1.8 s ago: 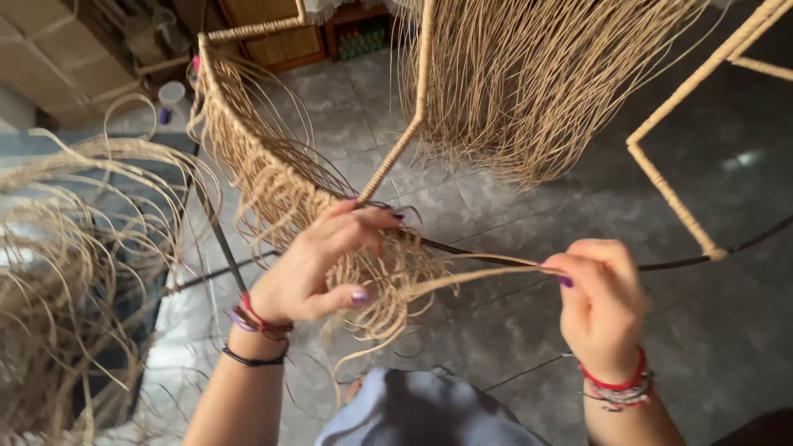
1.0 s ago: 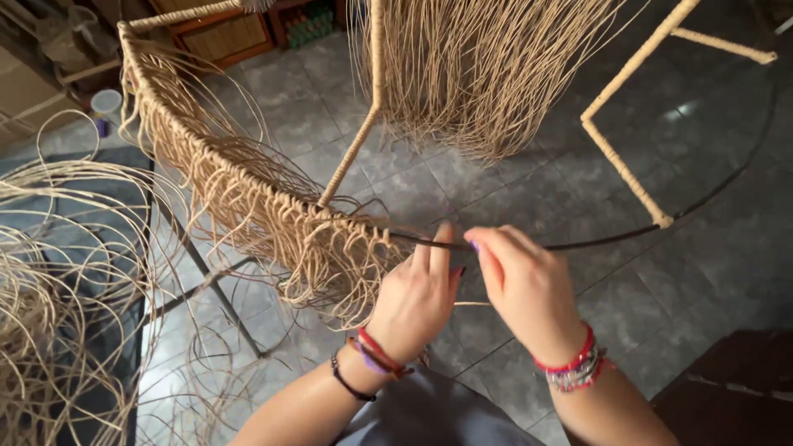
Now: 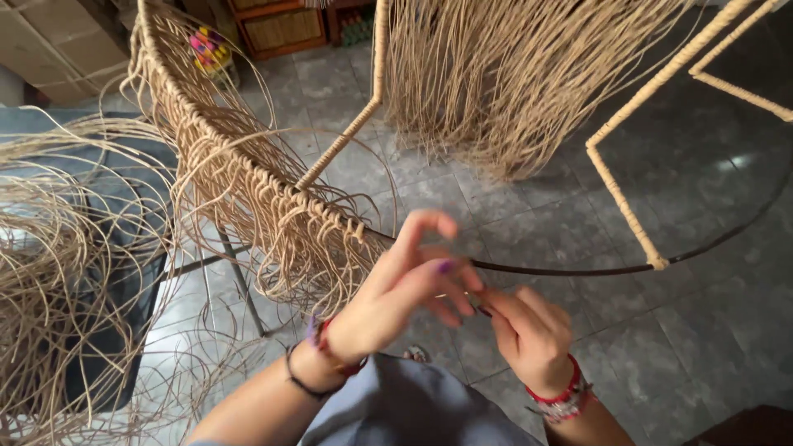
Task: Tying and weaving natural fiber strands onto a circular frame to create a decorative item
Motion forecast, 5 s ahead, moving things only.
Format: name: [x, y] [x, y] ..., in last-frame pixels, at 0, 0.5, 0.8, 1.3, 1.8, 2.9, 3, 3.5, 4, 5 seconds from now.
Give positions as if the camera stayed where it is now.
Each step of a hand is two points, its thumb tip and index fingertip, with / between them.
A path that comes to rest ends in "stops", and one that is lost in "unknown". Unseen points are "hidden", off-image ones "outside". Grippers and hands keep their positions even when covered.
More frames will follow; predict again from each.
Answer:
tan fiber strand: [468, 297] [478, 291] [484, 296] [473, 287] [468, 287] [445, 280] [445, 283] [422, 290] [377, 266] [383, 246]
left hand: [457, 269]/[455, 241] [355, 268]/[336, 293] [441, 270]/[473, 237] [414, 272]/[437, 249] [354, 269]/[369, 252] [341, 284]/[361, 281] [304, 291]/[326, 284] [278, 277]/[269, 279] [326, 222]/[360, 258] [303, 123]/[329, 184]
right hand: [493, 302]/[483, 294] [487, 284]/[476, 297] [483, 282]/[469, 297] [473, 288]/[463, 297] [468, 296]/[460, 296] [448, 291]/[441, 291] [442, 293]/[434, 294] [423, 295]/[413, 299] [402, 290]/[409, 276] [400, 284]/[388, 287]

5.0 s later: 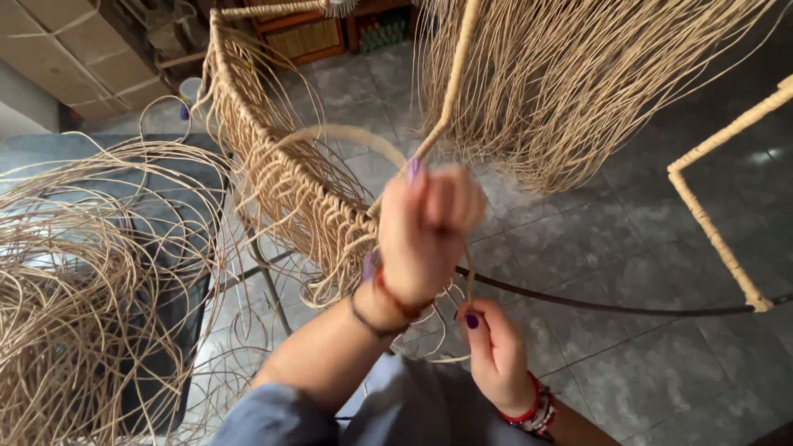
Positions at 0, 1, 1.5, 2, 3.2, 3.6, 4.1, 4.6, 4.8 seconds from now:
tan fiber strand: [468, 282] [390, 280] [470, 305] [462, 249] hidden hidden hidden hidden hidden
tan fiber strand: hidden hidden hidden hidden hidden hidden outside outside [6, 342]
left hand: [414, 172]/[428, 228] [319, 292]/[340, 322] [458, 275]/[474, 266] [480, 304]/[474, 246] outside outside outside outside outside
right hand: [472, 315]/[459, 317] [469, 285]/[470, 279] [479, 252]/[470, 245] [502, 256]/[497, 224] outside outside outside [35, 344]/[29, 344] [78, 318]/[67, 305]

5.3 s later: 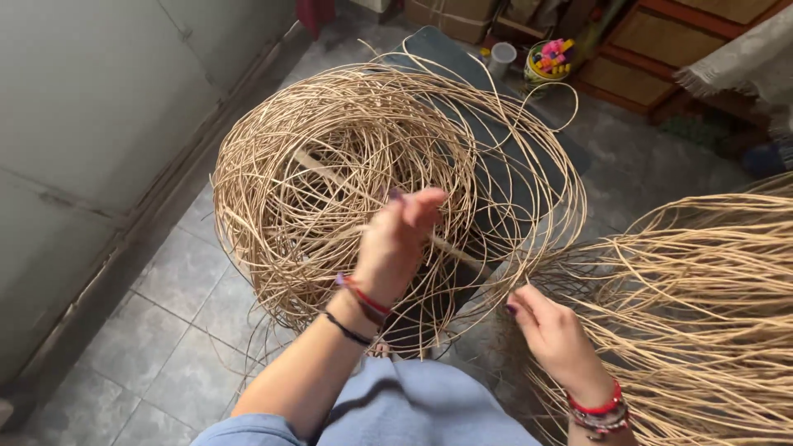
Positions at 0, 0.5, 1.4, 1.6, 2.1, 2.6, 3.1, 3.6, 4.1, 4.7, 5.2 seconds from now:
tan fiber strand: [458, 254] [430, 210] [440, 232] [463, 249] [481, 256] [499, 280] [482, 256] [484, 238] [476, 243] [508, 285] [564, 405]
left hand: [410, 204]/[433, 219] [481, 232]/[485, 248] [511, 232]/[532, 218] [430, 191]/[449, 200] [439, 214]/[449, 223] [481, 263]/[485, 271] [476, 217]/[485, 234] [448, 183]/[454, 191] [446, 190]/[459, 199] [489, 267]/[513, 251] [577, 386]/[591, 404]
right hand: [512, 311]/[507, 302] [526, 302]/[510, 287] [517, 275]/[499, 268] [554, 296]/[533, 292] [568, 306]/[550, 292] [519, 308]/[511, 286] [503, 300]/[498, 276] [518, 291]/[509, 271] [515, 285]/[500, 271] [518, 329]/[505, 316] [564, 443]/[558, 417]

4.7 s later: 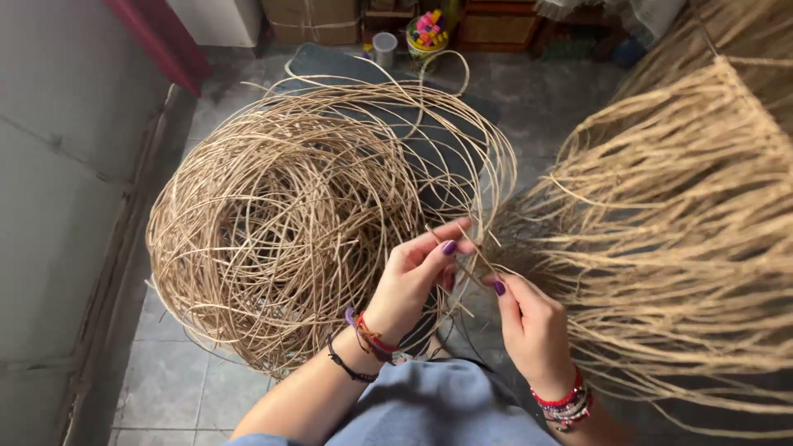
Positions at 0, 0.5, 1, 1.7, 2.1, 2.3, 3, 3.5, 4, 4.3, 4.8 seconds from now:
tan fiber strand: [476, 253] [567, 332] outside outside outside outside outside outside outside outside outside
left hand: [453, 245]/[467, 221] [569, 312]/[587, 321] outside outside outside outside outside outside outside outside outside
right hand: [501, 286]/[486, 280] [580, 364]/[567, 345] outside outside outside outside outside outside outside outside outside

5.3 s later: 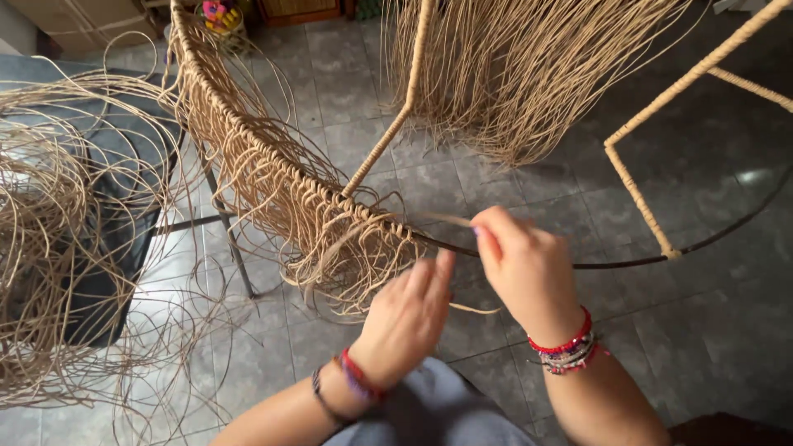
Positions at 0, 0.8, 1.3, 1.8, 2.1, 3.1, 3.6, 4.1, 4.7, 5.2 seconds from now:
tan fiber strand: [444, 219] [475, 275] [459, 294] [455, 295] [459, 293] [435, 277] [417, 267] [368, 254] [395, 267] [391, 272]
left hand: [448, 294]/[455, 254] [471, 304]/[475, 303] [403, 280]/[423, 270] [354, 285]/[362, 284] [380, 266]/[403, 249] [337, 260]/[333, 243] [323, 291]/[336, 267] [325, 214]/[365, 235] [348, 151]/[348, 192] [316, 295]/[343, 318]
right hand: [486, 227]/[481, 229] [475, 315]/[477, 311] [475, 306]/[461, 307] [463, 294]/[463, 310] [464, 283]/[454, 293] [448, 291]/[441, 294] [424, 283]/[409, 288] [399, 292]/[410, 281] [413, 299]/[411, 279] [409, 314]/[397, 305]

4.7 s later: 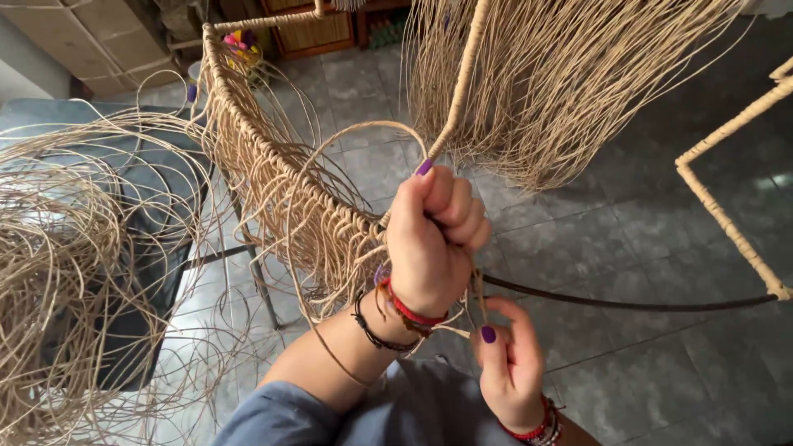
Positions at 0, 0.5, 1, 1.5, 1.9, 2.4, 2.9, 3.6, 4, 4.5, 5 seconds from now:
tan fiber strand: [477, 295] [476, 301] [439, 319] [419, 322] [372, 268] [469, 299] [454, 247] hidden hidden hidden hidden
left hand: [431, 169]/[428, 214] [420, 335]/[438, 359] [385, 340]/[385, 370] [370, 365]/[381, 397] [337, 305]/[352, 319] [455, 277]/[467, 267] [452, 324]/[457, 271] outside outside outside outside
right hand: [489, 330]/[481, 306] [482, 347]/[466, 337] [490, 302]/[480, 304] [458, 300]/[469, 299] [446, 271]/[457, 273] [459, 241]/[464, 242] [487, 236]/[485, 213] outside/[49, 445] outside outside outside

